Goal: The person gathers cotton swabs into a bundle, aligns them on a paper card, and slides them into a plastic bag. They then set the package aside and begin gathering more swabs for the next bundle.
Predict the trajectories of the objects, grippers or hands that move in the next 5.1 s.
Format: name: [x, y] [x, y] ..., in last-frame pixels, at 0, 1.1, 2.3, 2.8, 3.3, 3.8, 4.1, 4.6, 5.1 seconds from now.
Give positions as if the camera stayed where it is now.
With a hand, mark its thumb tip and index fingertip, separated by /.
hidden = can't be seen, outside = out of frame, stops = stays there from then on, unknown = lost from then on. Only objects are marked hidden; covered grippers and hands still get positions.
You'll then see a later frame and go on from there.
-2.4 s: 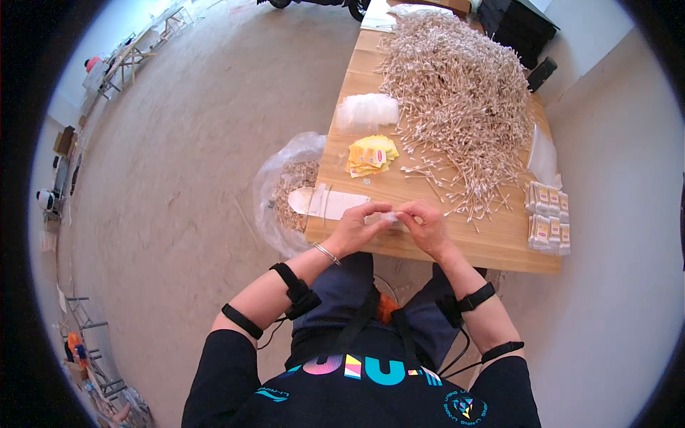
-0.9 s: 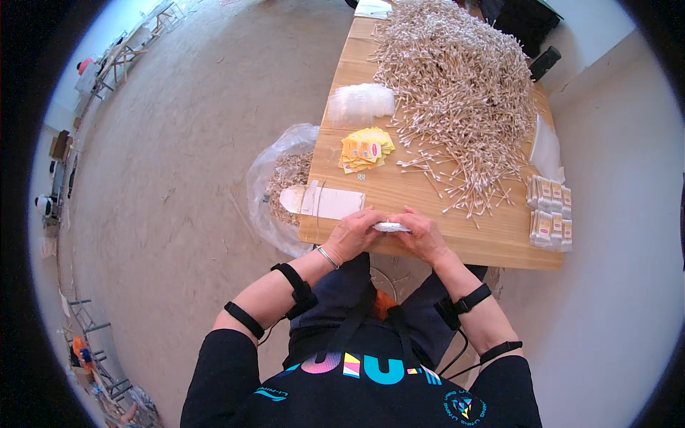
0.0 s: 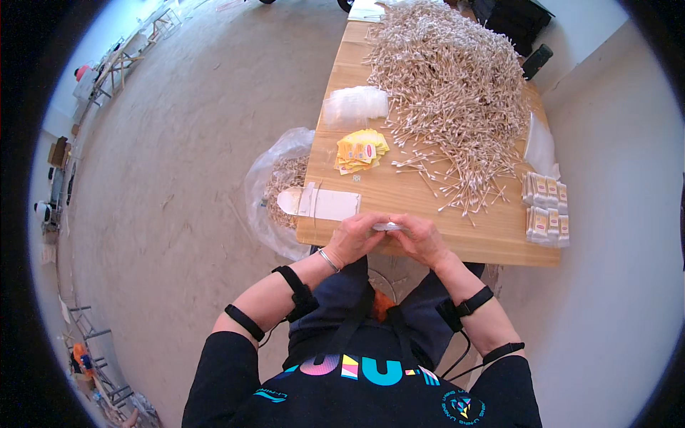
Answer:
filled cotton swab packet with yellow label: [386, 227] [388, 227] [385, 224] [389, 228] [391, 230] [518, 177] [564, 189] [562, 196] [563, 196]
left hand: [383, 231]/[385, 218] [385, 232]/[389, 218] [377, 218]/[377, 220] [380, 219]/[383, 217] [383, 214]/[383, 211] [375, 226]/[372, 227] [374, 226]/[371, 227] [371, 228]/[369, 230] [380, 231]/[379, 233]
right hand: [393, 231]/[390, 219] [395, 231]/[395, 222] [385, 219]/[386, 221] [390, 224]/[394, 220] [395, 223]/[397, 219] [525, 191]/[522, 193] [565, 203]/[564, 204] [562, 210]/[557, 211] [475, 129]/[476, 127]

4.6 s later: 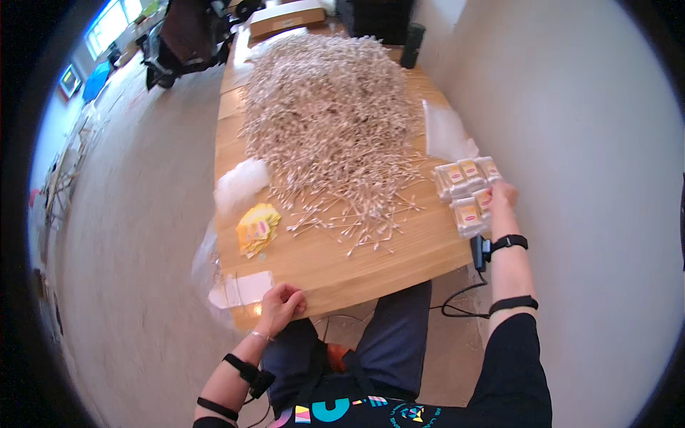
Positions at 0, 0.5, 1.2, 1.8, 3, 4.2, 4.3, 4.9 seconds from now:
small clear plastic bag: hidden hidden [248, 186] [242, 272] [215, 277] [199, 280] [201, 279] [200, 295]
left hand: [298, 293]/[298, 295] [306, 293]/[306, 295] [313, 294]/[313, 293] [234, 267]/[239, 267] [224, 283]/[221, 279] [207, 283]/[200, 282] [208, 284]/[201, 283] [207, 296]/[211, 296]
right hand: [494, 183]/[490, 185] [355, 156]/[357, 152] [258, 190]/[259, 181] [244, 264]/[246, 266] [224, 262]/[228, 264] [218, 289]/[221, 288] [218, 293]/[221, 292] [209, 284]/[211, 282]

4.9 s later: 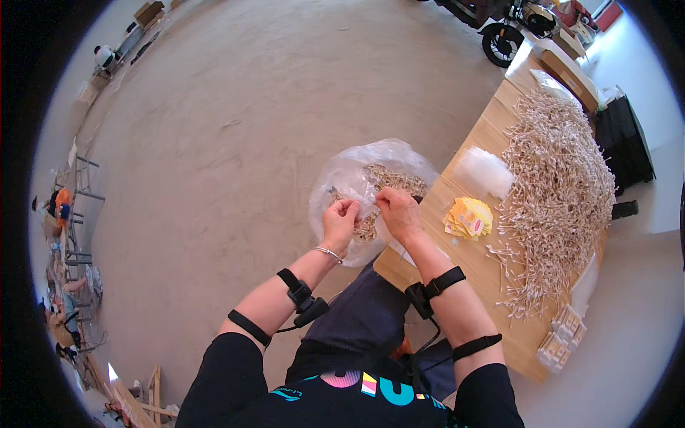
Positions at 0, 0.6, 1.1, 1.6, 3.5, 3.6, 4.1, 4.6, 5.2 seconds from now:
small clear plastic bag: [362, 199] [369, 212] [371, 212] [378, 219] [385, 222] stops
left hand: [358, 202]/[358, 204] [382, 229]/[377, 223] [379, 235]/[377, 240] [369, 227]/[346, 199] [454, 273]/[469, 258] [456, 274]/[470, 262] [454, 273]/[458, 269] [455, 277]/[467, 260] [455, 280]/[466, 269]
right hand: [378, 200]/[381, 199] [403, 214]/[402, 213] [399, 215]/[399, 216] [423, 228]/[421, 212] [482, 284]/[487, 278] [478, 286]/[482, 280] [490, 289]/[492, 288] [476, 281]/[480, 277] [486, 273]/[488, 270]

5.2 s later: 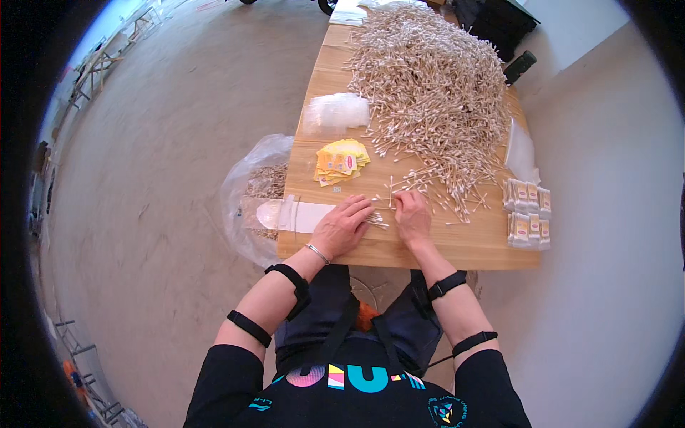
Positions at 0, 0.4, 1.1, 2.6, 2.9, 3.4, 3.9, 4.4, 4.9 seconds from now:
bundle of cotton swabs: [370, 218] [372, 218] [372, 217] [356, 203] [353, 215] [356, 203] [356, 209] [355, 205] [355, 203]
left hand: [367, 224]/[372, 208] [366, 224]/[370, 209] [366, 227]/[369, 201] [337, 194]/[342, 181] stops
right hand: [401, 199]/[401, 196] [393, 202]/[395, 201] [394, 190]/[395, 186] [342, 227]/[362, 187] [343, 235]/[361, 195] [343, 231]/[364, 189] [349, 229]/[361, 191] [359, 212]/[369, 182] [344, 228]/[358, 188]

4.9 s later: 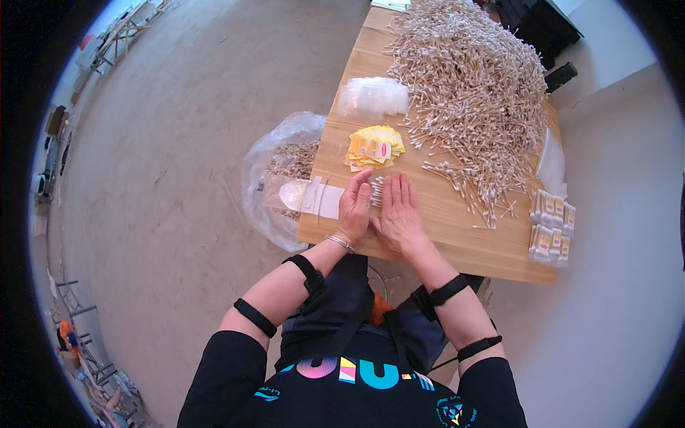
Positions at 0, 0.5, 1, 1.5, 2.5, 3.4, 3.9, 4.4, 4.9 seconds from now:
bundle of cotton swabs: [382, 193] [382, 194] [381, 190] [378, 195] [374, 203] [378, 207] stops
right hand: [367, 217]/[387, 177] [372, 216]/[393, 179] [369, 216]/[388, 178] [378, 203]/[387, 179] [369, 218]/[386, 187] [387, 199]/[398, 179] [373, 215]/[391, 187] [362, 233]/[382, 194] [364, 234]/[387, 196]

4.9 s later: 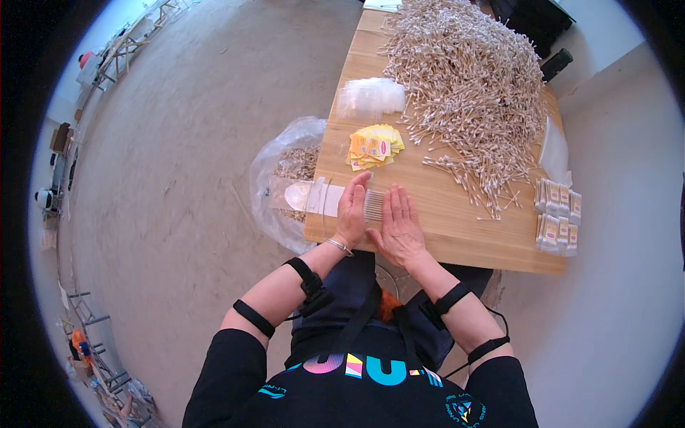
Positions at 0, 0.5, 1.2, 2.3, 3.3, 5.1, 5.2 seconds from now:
bundle of cotton swabs: [380, 207] [380, 205] [378, 204] [378, 204] [378, 206] [345, 202] [344, 202]
left hand: [358, 183]/[367, 174] [370, 227]/[367, 202] [378, 247]/[377, 216] [381, 239]/[378, 206] [373, 226]/[374, 198] [329, 185]/[333, 171] [329, 185]/[334, 172]

